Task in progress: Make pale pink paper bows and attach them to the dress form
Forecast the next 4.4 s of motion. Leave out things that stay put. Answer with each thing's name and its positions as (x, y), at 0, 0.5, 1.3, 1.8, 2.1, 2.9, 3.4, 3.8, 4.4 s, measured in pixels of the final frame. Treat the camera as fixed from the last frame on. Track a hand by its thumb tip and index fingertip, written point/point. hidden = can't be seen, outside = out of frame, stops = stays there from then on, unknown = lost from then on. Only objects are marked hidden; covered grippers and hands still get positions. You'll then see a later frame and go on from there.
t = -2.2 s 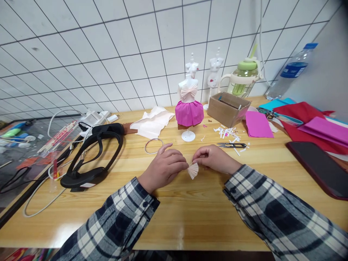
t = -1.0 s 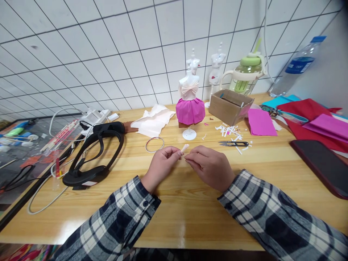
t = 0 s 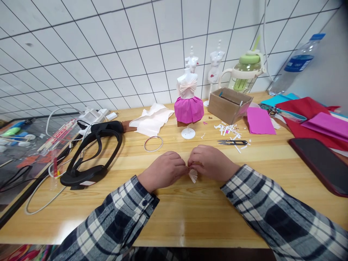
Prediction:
pale pink pleated paper bow: (193, 175) (181, 161) (187, 150) (187, 148) (187, 151) (182, 150) (186, 154) (184, 153) (187, 158)
left hand: (187, 173)/(189, 175) (182, 163)/(182, 165) (188, 157)/(187, 156) (185, 154)/(186, 153) (184, 154)/(187, 159) (183, 151)/(185, 156) (188, 157)/(191, 155) (188, 156)/(187, 156) (188, 159)/(188, 160)
right hand: (191, 165)/(190, 168) (188, 162)/(191, 164) (190, 154)/(189, 153) (188, 153)/(189, 153) (186, 155)/(184, 156) (187, 153)/(189, 153) (188, 154)/(188, 155) (187, 156)/(188, 158) (187, 159)/(196, 154)

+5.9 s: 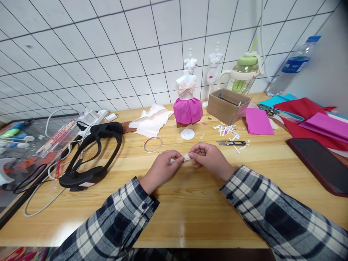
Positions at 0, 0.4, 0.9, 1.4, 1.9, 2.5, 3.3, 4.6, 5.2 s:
pale pink pleated paper bow: (185, 157) (182, 154) (178, 148) (181, 150) (182, 150) (184, 152) stops
black thread snips: (233, 143) (224, 142) (198, 146) (185, 156) (184, 156) (185, 155) (187, 150) (199, 141) (199, 141)
left hand: (185, 158)/(183, 164) (182, 155)/(180, 161) (177, 149)/(178, 154) (180, 151)/(181, 155) (182, 152)/(182, 156) (184, 154)/(184, 158) (184, 154)/(183, 159) (184, 154)/(186, 160) (185, 155)/(183, 156)
right hand: (186, 156)/(190, 156) (223, 143)/(225, 138) (196, 148)/(197, 145) (186, 159)/(191, 167) (186, 159)/(190, 168) (187, 156)/(190, 167) (187, 154)/(190, 165) (189, 159)/(190, 162) (187, 160)/(189, 160)

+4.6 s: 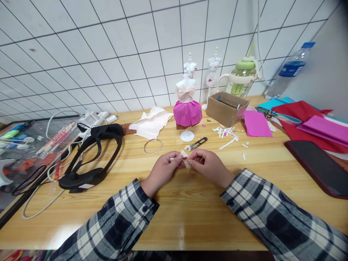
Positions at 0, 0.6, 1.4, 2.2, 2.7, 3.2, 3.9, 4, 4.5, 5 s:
pale pink pleated paper bow: (184, 157) (184, 157) (183, 157) (189, 159) (187, 154) (187, 157) (191, 162) stops
left hand: (184, 156)/(186, 161) (184, 157)/(183, 158) (184, 156)/(183, 155) (189, 164)/(186, 168) (190, 161)/(187, 160) (192, 166)/(189, 162) (186, 160)/(183, 160) (186, 160)/(184, 158) (188, 165)/(186, 166) (188, 165)/(185, 167)
right hand: (189, 161)/(190, 164) (187, 162)/(189, 162) (186, 163)/(189, 162) (188, 160)/(189, 159) (189, 155)/(189, 155) (188, 156)/(188, 157) (188, 166)/(184, 156) stops

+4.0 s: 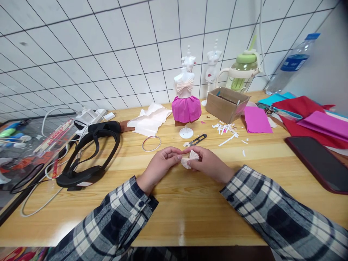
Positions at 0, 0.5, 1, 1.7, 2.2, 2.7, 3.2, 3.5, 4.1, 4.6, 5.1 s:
pale pink pleated paper bow: (190, 159) (189, 160) (189, 159) (188, 155) (188, 156) (178, 146) (180, 147) (179, 146) (182, 157) stops
black thread snips: (197, 140) (197, 140) (197, 140) (197, 140) (197, 140) (203, 150) (208, 145) (211, 143) (219, 139) stops
left hand: (184, 157)/(182, 155) (187, 162)/(184, 163) (186, 162)/(184, 165) (190, 162)/(186, 165) (188, 161)/(186, 162) (178, 150)/(177, 153) (180, 151)/(178, 153) (180, 150)/(179, 151) (179, 154)/(177, 152) (180, 152)/(179, 158) (183, 154)/(179, 158)
right hand: (187, 164)/(183, 154) (186, 165)/(183, 153) (186, 164)/(184, 151) (185, 160)/(186, 149) (187, 155)/(187, 155) (204, 146)/(205, 149) (209, 134)/(208, 136) (201, 134)/(200, 135) (187, 151)/(186, 152) (186, 152)/(184, 154) (185, 155)/(184, 155)

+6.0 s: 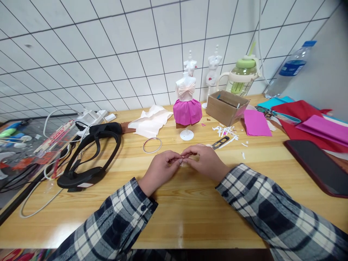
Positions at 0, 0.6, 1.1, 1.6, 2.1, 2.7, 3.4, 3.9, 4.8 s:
pale pink pleated paper bow: (183, 161) (184, 158) (183, 154) (183, 153) (184, 154) (183, 154) (182, 154) (185, 154) (184, 156)
left hand: (182, 160)/(184, 161) (182, 161)/(178, 159) (186, 158)/(181, 155) (186, 157)/(181, 155) (186, 158)/(182, 155) (183, 154)/(182, 154) (181, 154)/(179, 148) (187, 161)/(180, 151) (181, 159)/(183, 165)
right hand: (183, 160)/(182, 158) (186, 157)/(188, 152) (183, 160)/(188, 155) (183, 158)/(190, 154) (183, 157)/(190, 154) (183, 157)/(189, 152) (183, 156)/(186, 143) (184, 155)/(187, 153) (184, 158)/(187, 145)

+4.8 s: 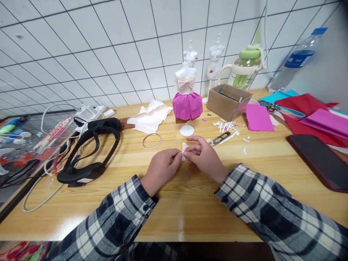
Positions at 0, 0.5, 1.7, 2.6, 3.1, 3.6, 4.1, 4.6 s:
right hand: (183, 153)/(186, 140) (184, 153)/(186, 142) (187, 154)/(188, 153) (186, 152)/(188, 152) (187, 152)/(191, 153) (185, 152)/(190, 154) (188, 148)/(185, 144) (185, 152)/(186, 153)

